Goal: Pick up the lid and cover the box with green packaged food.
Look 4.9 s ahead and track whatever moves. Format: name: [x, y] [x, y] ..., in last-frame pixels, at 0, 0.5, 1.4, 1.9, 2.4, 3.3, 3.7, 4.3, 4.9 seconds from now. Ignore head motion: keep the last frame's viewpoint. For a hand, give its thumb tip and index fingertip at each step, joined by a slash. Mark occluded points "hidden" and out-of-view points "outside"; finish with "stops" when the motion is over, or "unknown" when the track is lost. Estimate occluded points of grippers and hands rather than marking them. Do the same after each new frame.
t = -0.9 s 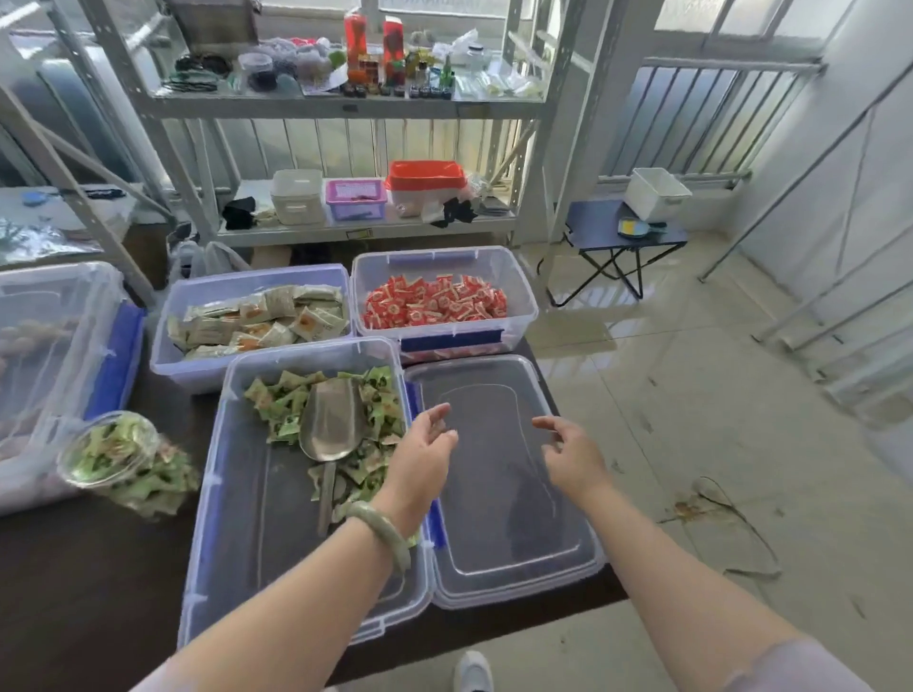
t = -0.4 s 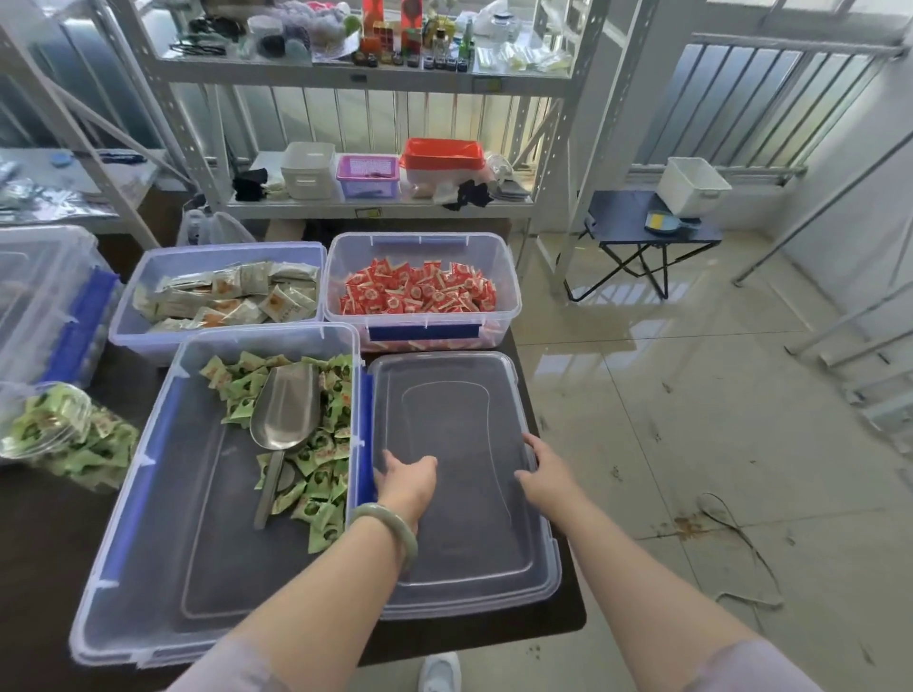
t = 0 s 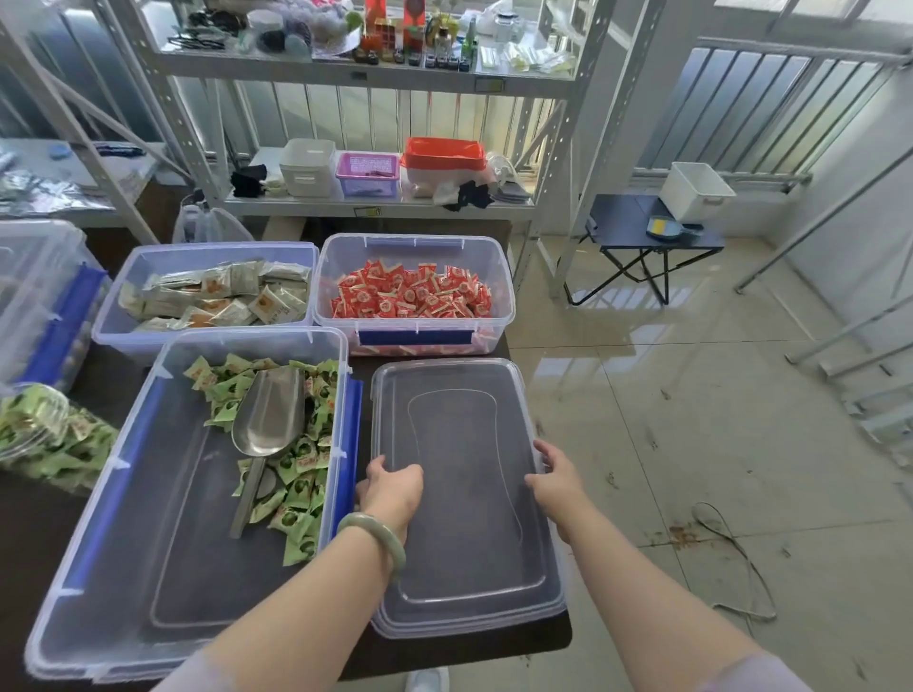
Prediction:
clear plastic lid: [459, 489] [492, 498] [212, 486] [200, 499] [213, 489] [223, 486] [212, 489] [213, 489] [202, 494]
left hand: [412, 473]/[377, 455] [413, 488]/[391, 464] [129, 452]/[114, 436] [114, 467]/[114, 464] [127, 457]/[115, 444] [136, 463]/[116, 451] [121, 456]/[112, 442] [118, 458]/[93, 441] [91, 506]/[90, 451]
right hand: [530, 480]/[533, 440] [562, 463]/[583, 455] [325, 427]/[356, 403] [301, 451]/[331, 431] [303, 436]/[340, 412] [303, 440]/[362, 427] [302, 438]/[337, 426] [303, 438]/[351, 421] [291, 485]/[327, 458]

